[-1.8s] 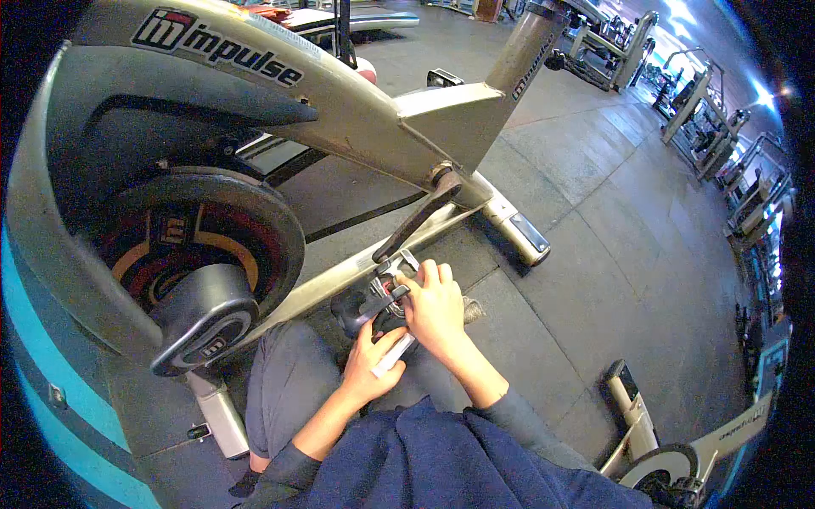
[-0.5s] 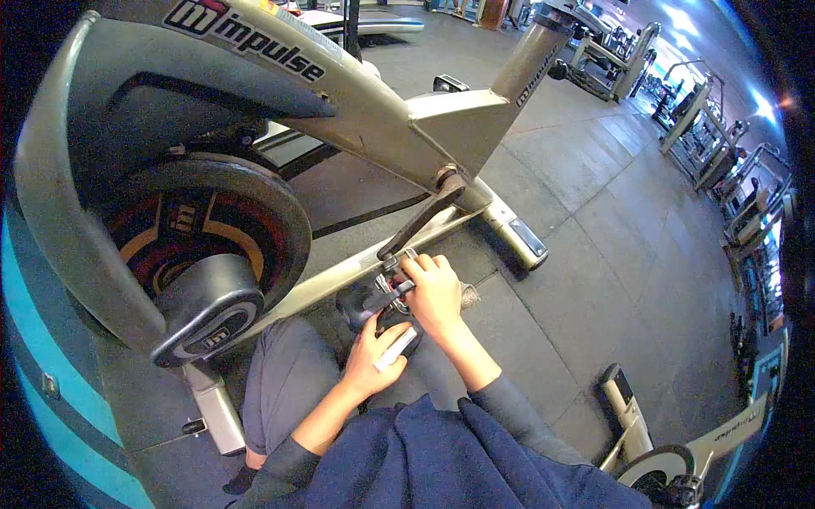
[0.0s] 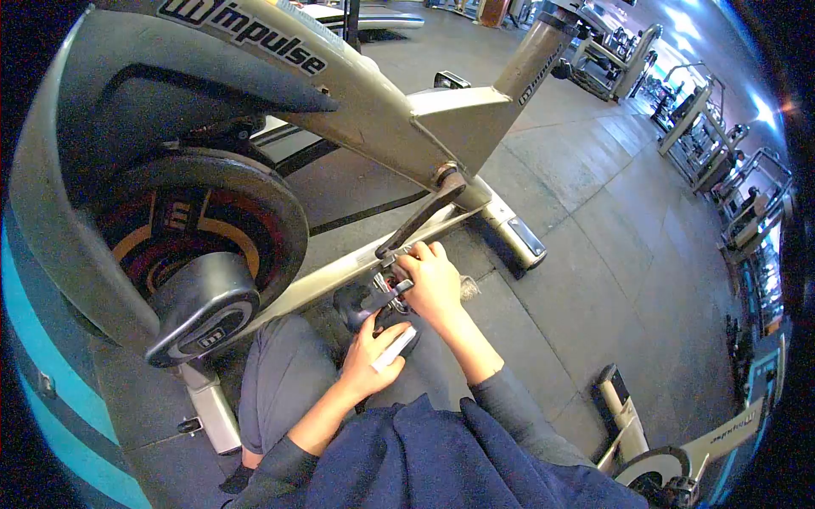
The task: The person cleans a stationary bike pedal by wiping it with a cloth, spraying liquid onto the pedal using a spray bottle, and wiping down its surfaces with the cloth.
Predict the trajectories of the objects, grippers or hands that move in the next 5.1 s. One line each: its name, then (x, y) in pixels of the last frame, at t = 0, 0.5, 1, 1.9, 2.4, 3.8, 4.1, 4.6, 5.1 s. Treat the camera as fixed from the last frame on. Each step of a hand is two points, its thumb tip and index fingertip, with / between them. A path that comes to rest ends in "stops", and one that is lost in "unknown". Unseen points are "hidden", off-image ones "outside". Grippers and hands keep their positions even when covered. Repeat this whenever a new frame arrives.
right hand: (404, 279)/(398, 260) (410, 296)/(401, 272) (399, 266)/(405, 256) (405, 283)/(405, 265) (398, 264)/(404, 252) (398, 267)/(401, 253) (403, 278)/(403, 262) (402, 283)/(395, 263) (405, 287)/(401, 270)

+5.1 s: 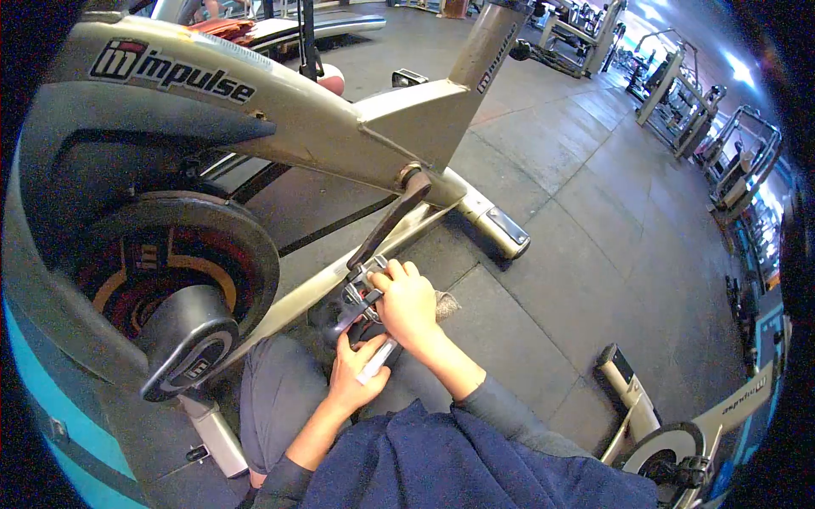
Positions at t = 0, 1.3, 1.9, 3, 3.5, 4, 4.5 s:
gray-brown cleaning cloth: (446, 305) (452, 299) (448, 287) (444, 282) (432, 260) (416, 337) (453, 355)
right hand: (380, 297)/(373, 279) (389, 300)/(373, 283) (385, 298)/(368, 287) (380, 290)/(368, 278) (369, 289)/(365, 279) (390, 321)/(391, 307) (440, 338)/(441, 327)

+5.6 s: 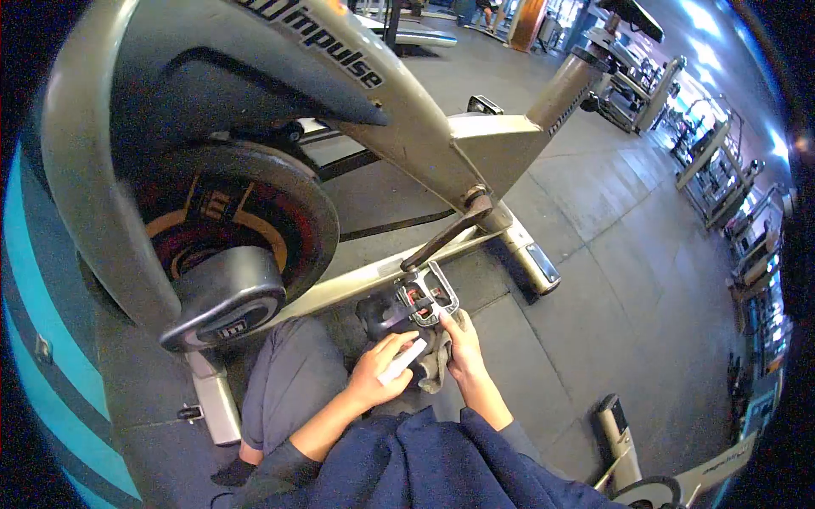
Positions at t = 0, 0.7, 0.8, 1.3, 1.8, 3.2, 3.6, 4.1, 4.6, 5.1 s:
gray-brown cleaning cloth: (436, 360) (437, 361) (437, 360) (449, 308) (440, 307) (461, 333) (480, 337) (434, 364) (435, 369) (471, 376)
clear spray bottle with white head: (401, 361) (407, 364) (407, 365) (395, 356) (381, 328) (400, 336) stops
left hand: (407, 370)/(418, 336) (417, 368)/(423, 338) (417, 369)/(424, 338) (406, 362)/(409, 326) (392, 335)/(393, 301) (407, 349)/(421, 303) (405, 345)/(420, 301) (404, 347)/(420, 302) (405, 347)/(418, 301) (404, 347)/(414, 306)
right hand: (442, 311)/(441, 305) (435, 318)/(445, 306) (433, 319)/(445, 306) (440, 327)/(440, 307) (436, 327)/(427, 313) (465, 326)/(478, 301) (504, 319)/(500, 311) (450, 382)/(452, 357) (447, 384)/(447, 374) (508, 372)/(511, 373)

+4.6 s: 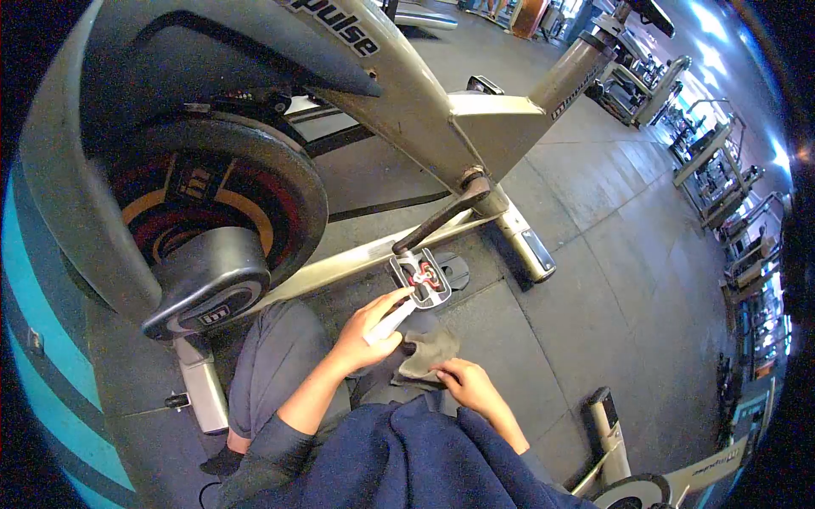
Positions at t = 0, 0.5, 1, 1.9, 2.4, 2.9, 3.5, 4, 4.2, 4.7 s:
gray-brown cleaning cloth: (427, 358) (464, 366) (578, 325) (456, 259) (441, 277) (441, 281) (446, 284) (448, 283) (446, 278) (450, 274)
clear spray bottle with white head: (388, 324) (388, 321) (388, 321) (385, 318) (387, 319) (386, 319) (385, 318) (375, 308) (384, 292) (399, 288)
left hand: (396, 335)/(410, 287) (395, 334)/(406, 292) (394, 335)/(405, 292) (393, 329)/(407, 289) (390, 330)/(410, 289) (391, 330)/(410, 290) (391, 330)/(410, 288) (387, 314)/(389, 271) (397, 299)/(397, 254) (406, 293)/(409, 253)
right hand: (439, 373)/(439, 363) (502, 363)/(506, 364) (636, 319)/(623, 299) (450, 279)/(442, 253) (450, 284)/(441, 264) (451, 281)/(442, 262) (446, 285)/(443, 273) (442, 293)/(445, 282) stops

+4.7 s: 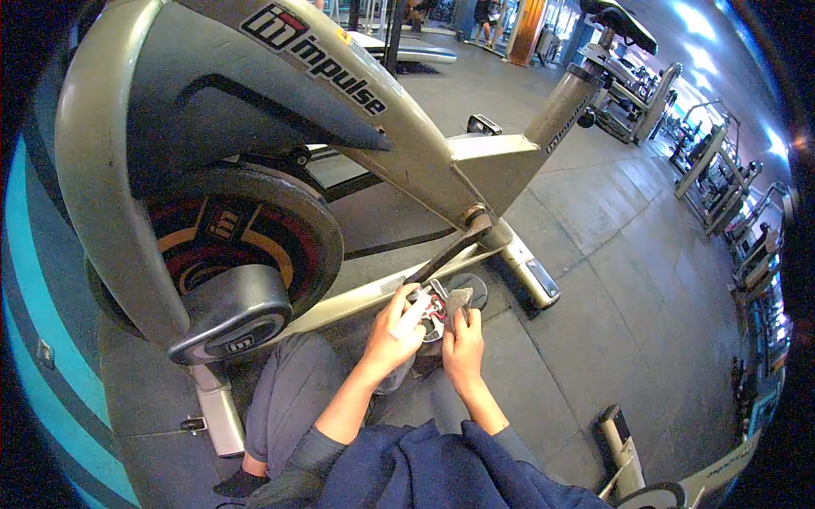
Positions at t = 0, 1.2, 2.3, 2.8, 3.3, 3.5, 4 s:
gray-brown cleaning cloth: (457, 305) (457, 305) (449, 296) (445, 291) (448, 294) (446, 291) (455, 302)
clear spray bottle with white head: (410, 319) (411, 328) (418, 353) stops
left hand: (417, 325)/(418, 288) (420, 335)/(421, 298) (421, 362)/(440, 333) stops
right hand: (447, 328)/(453, 308) (447, 327)/(453, 307) (450, 314)/(445, 301) (446, 303)/(448, 303) (448, 304)/(451, 303) (448, 304)/(449, 302) (456, 321)/(450, 298)

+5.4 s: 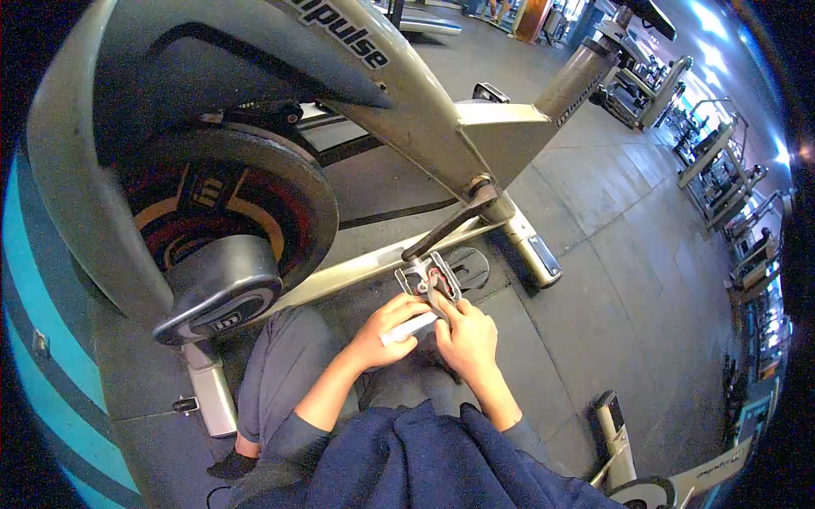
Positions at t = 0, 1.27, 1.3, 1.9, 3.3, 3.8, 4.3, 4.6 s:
gray-brown cleaning cloth: (442, 305) (443, 314) (444, 316) (461, 342) (463, 364) stops
clear spray bottle with white head: (407, 328) (406, 327) (406, 328) (409, 327) (434, 333) (433, 328) (431, 331) (427, 343)
metal bike pedal with black toe cage: (428, 280) (428, 280) (428, 281) (431, 281) (424, 285) (437, 281) (440, 285) (445, 284)
left hand: (411, 338)/(428, 310) (411, 336)/(428, 309) (411, 336)/(428, 309) (412, 339)/(432, 312) (432, 340)/(447, 308) (437, 339)/(452, 306) stops
right hand: (441, 321)/(437, 294) (445, 335)/(444, 309) (446, 337)/(444, 312) (475, 342)/(472, 332) (466, 370)/(473, 355) stops

